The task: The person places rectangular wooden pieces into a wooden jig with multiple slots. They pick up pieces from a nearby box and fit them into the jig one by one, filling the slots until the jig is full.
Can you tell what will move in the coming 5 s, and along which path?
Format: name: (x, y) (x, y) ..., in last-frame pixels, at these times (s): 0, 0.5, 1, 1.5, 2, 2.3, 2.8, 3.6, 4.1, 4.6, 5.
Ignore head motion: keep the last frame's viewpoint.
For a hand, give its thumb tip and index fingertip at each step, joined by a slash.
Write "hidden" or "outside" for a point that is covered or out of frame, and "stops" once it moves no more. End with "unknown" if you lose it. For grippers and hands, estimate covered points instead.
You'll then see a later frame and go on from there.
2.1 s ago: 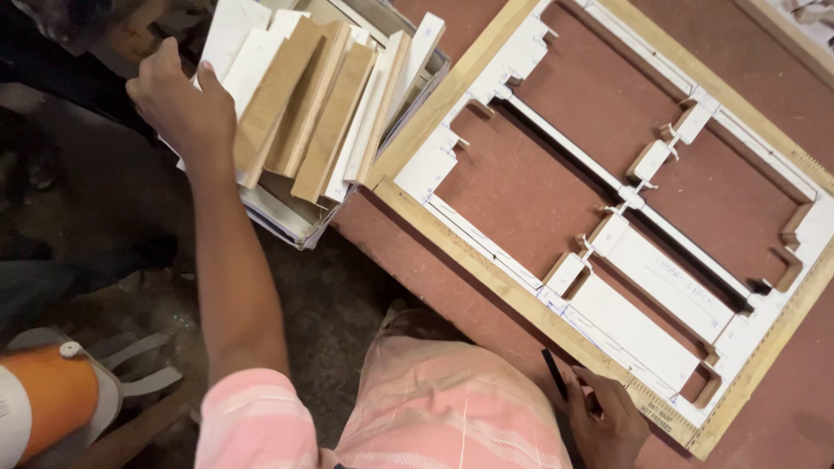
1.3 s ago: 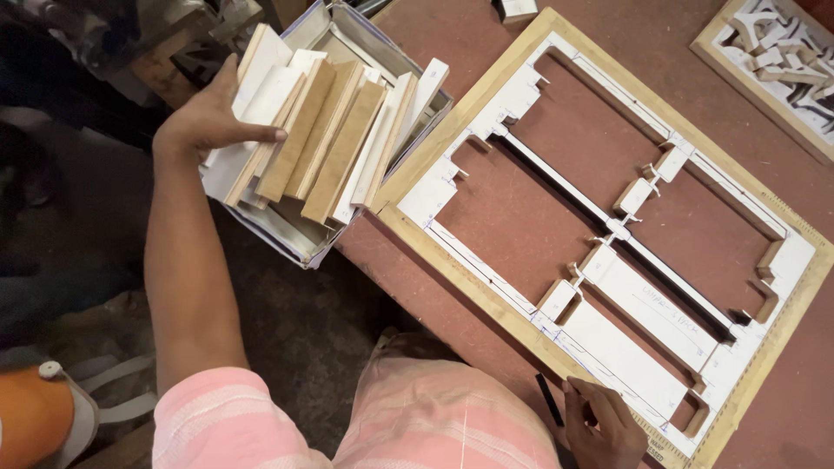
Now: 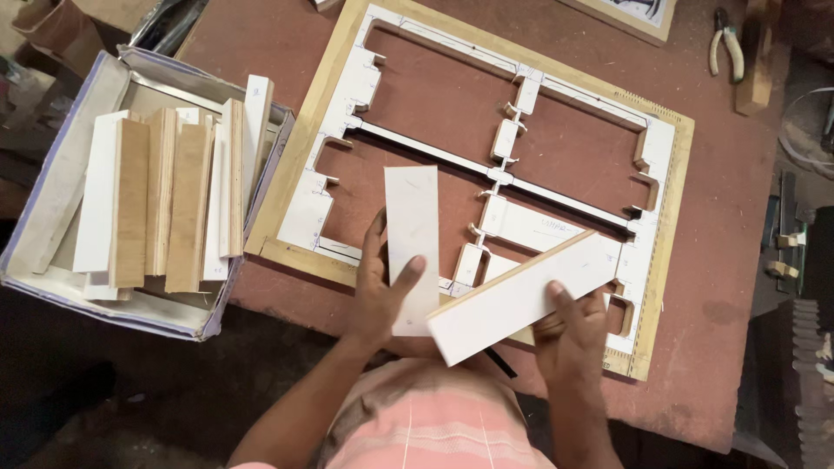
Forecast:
wide white plywood block: (524, 297) (453, 287) (458, 302) (446, 75) (449, 60) (444, 59) (454, 65) stops
wide white plywood block: (413, 248) (398, 253) (411, 263) (318, 287) (325, 283) (338, 274) (397, 244) (447, 250) (454, 271) (437, 220) (389, 231)
left hand: (422, 260)/(393, 213) (411, 290)/(380, 233) (420, 302)/(399, 239) (330, 298)/(311, 253) (341, 296)/(314, 250) (354, 291)/(330, 242) (409, 276)/(359, 219) (454, 293)/(420, 218) (459, 329)/(435, 266) (395, 299)/(384, 256) (390, 300)/(380, 262)
right hand: (550, 288)/(565, 270) (644, 322)/(584, 316) (487, 338)/(500, 278) (467, 116)/(487, 66) (468, 101)/(482, 66) (468, 94)/(482, 58) (432, 308)/(428, 270) (504, 315)/(483, 293) (470, 332)/(504, 290) (476, 273)/(492, 225) (432, 274)/(437, 223)

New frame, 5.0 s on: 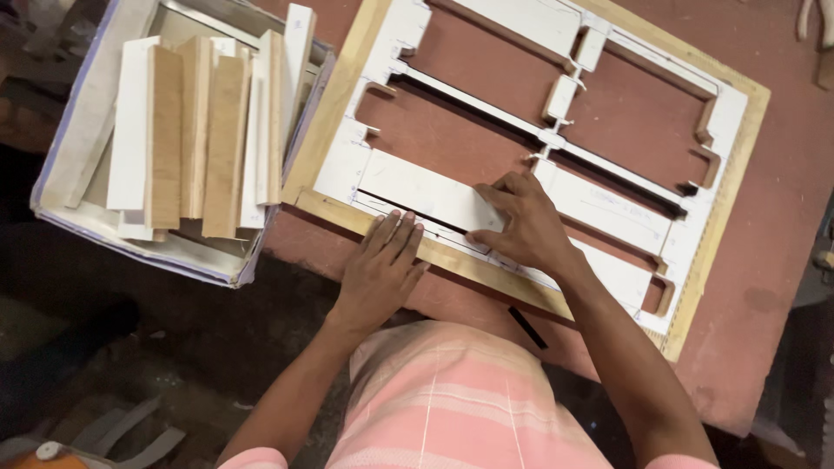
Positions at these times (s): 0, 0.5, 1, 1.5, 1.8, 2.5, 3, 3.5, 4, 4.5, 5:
wide white plywood block: (130, 124) (130, 124) (130, 124) (136, 114) (134, 120) (434, 213) (577, 212) (649, 79) stops
wide white plywood block: (134, 225) (134, 225) (142, 219) (149, 213) (152, 210) (413, 252) (474, 301) (423, 279) (469, 257) (512, 244) (461, 322)
left hand: (426, 265)/(418, 225) (435, 276)/(424, 218) (182, 133)/(81, 110) (186, 121)/(126, 130) (135, 89)/(126, 111) (437, 219)/(432, 177) (488, 287)/(493, 255) (427, 315)/(420, 250) (483, 273)/(456, 214) (508, 273)/(505, 193) (475, 277)/(500, 263)
right hand: (470, 241)/(479, 188) (476, 233)/(479, 203) (479, 264)/(483, 236) (489, 271)/(494, 244) (493, 274)/(498, 244) (495, 282)/(495, 223) (602, 259)/(608, 199) (637, 115)/(666, 69) (623, 120)/(625, 88) (551, 259)/(553, 212) (517, 333)/(512, 281)

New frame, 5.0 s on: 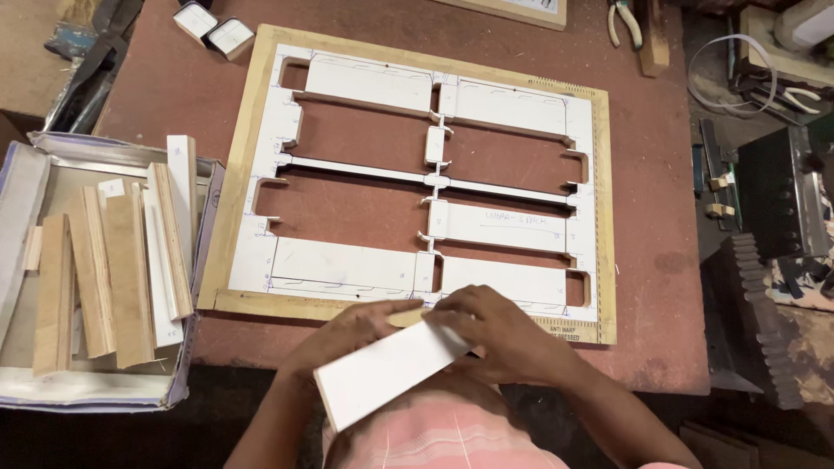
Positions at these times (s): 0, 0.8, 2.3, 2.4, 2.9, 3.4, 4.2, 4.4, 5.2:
wide white plywood block: (394, 370) (501, 157) stops
wide white plywood block with brown back: (53, 294) (53, 294) (29, 275) (20, 283) outside (263, 225) (362, 248) (356, 209) (344, 210)
left hand: (388, 324)/(415, 302) (378, 294)/(357, 267) (124, 279)/(96, 301) (117, 272)/(77, 270) outside (219, 272)/(255, 233) (358, 294)/(351, 277) (341, 269)/(329, 248) (357, 239)/(366, 193)
right hand: (450, 363)/(429, 317) (534, 182)/(534, 141) (533, 242)/(533, 226) (530, 249)/(528, 235) (516, 276)/(515, 259) (410, 338)/(405, 296) (411, 286)/(413, 234) (402, 248)/(404, 198) (438, 228)/(442, 200)

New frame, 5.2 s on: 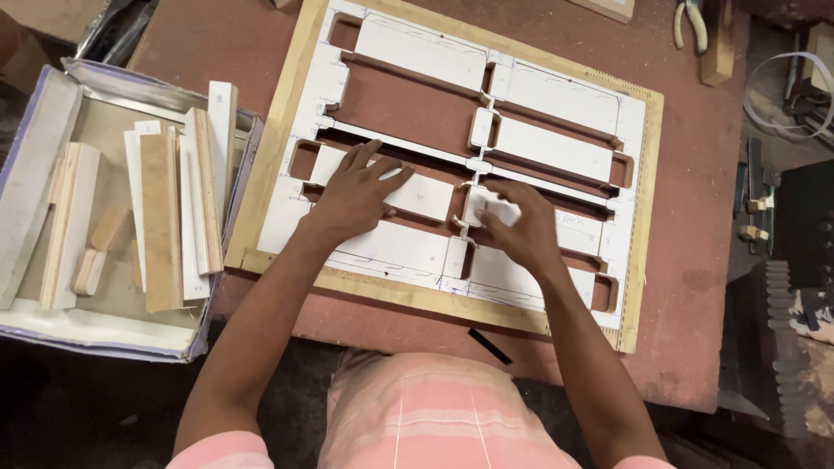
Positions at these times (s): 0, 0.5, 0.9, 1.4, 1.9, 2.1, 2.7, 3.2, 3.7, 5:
wide white plywood block with brown back: (162, 221) (162, 221) (162, 221) (149, 196) (136, 198) (159, 199) (167, 208) (164, 210) (138, 207) (394, 106)
left hand: (393, 216)/(409, 170) (398, 210)/(413, 168) (410, 214)/(420, 166) (159, 214)/(130, 210) (159, 214)/(77, 171) (166, 204)/(99, 170) (177, 200)/(152, 115) (157, 206)/(143, 117) (119, 157)/(82, 107) (313, 271)/(285, 252)
right hand: (478, 214)/(485, 186) (517, 245)/(527, 224) (499, 254)/(507, 231) (529, 269)/(532, 254) (503, 278)/(502, 258) (506, 284)/(507, 263) (457, 307)/(454, 278) (455, 324)/(452, 285) (449, 328)/(445, 289) (394, 132)/(394, 85)

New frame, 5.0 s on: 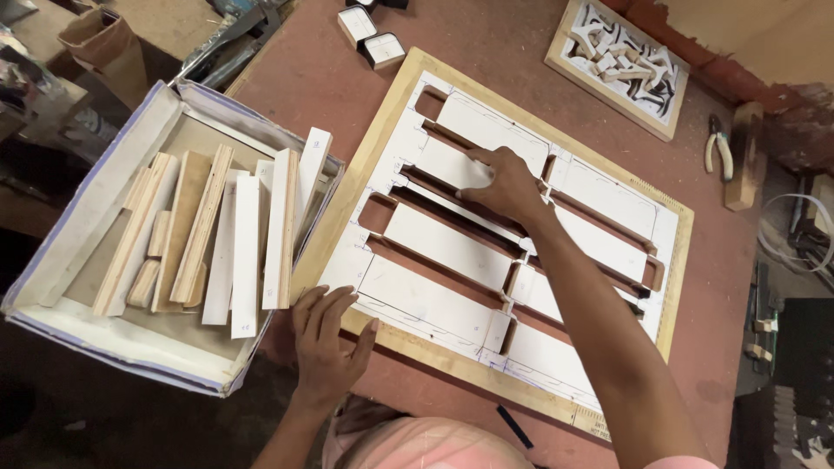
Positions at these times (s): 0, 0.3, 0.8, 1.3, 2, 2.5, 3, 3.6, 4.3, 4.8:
narrow white plywood strip: hidden hidden hidden hidden hidden (482, 417) (475, 428) (617, 393) (620, 291) (585, 236)
narrow plywood strip with bare edge: (280, 229) (280, 229) (280, 229) (273, 188) (267, 126) (401, 369) (399, 377) (383, 377) (382, 374) (401, 377)
narrow white plywood strip: (245, 255) (245, 255) (245, 255) (239, 195) (250, 127) (454, 397) (449, 403) (428, 407) (438, 405) (428, 406)
left hand: (374, 319)/(353, 296) (374, 318)/(354, 293) (358, 318)/(346, 300) (301, 220)/(248, 180) (291, 181)/(246, 126) (462, 412)/(515, 384) (465, 426)/(478, 395) (453, 420)/(483, 402) (485, 408)/(487, 370) (463, 242)/(463, 203)
right hand: (461, 196)/(468, 154) (457, 197)/(470, 157) (468, 209)/(478, 196) (520, 351)/(522, 331) (564, 392)/(570, 375) (523, 443)/(531, 395) (529, 456)/(535, 425) (665, 440)/(679, 420) (664, 331)/(672, 320) (624, 271)/(637, 255)

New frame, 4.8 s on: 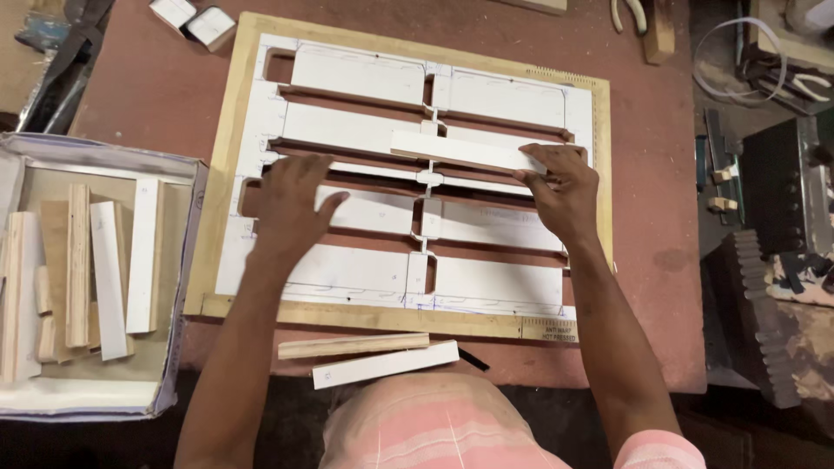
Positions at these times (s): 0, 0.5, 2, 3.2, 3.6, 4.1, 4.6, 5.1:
narrow white plywood strip: (469, 151) (506, 174) stops
left hand: (346, 199)/(330, 161) (433, 179)/(435, 171) (451, 169)/(457, 157) (480, 155)/(491, 127) (485, 155)/(482, 129) (454, 140)/(471, 131) (434, 139)/(461, 130) (428, 155)/(452, 132)
right hand: (519, 173)/(526, 151) (555, 187)/(559, 169) (551, 191)/(551, 166) (569, 183)/(569, 182) (567, 182)/(568, 181) (567, 164)/(568, 164) (563, 170)/(568, 177) (564, 172)/(566, 172)

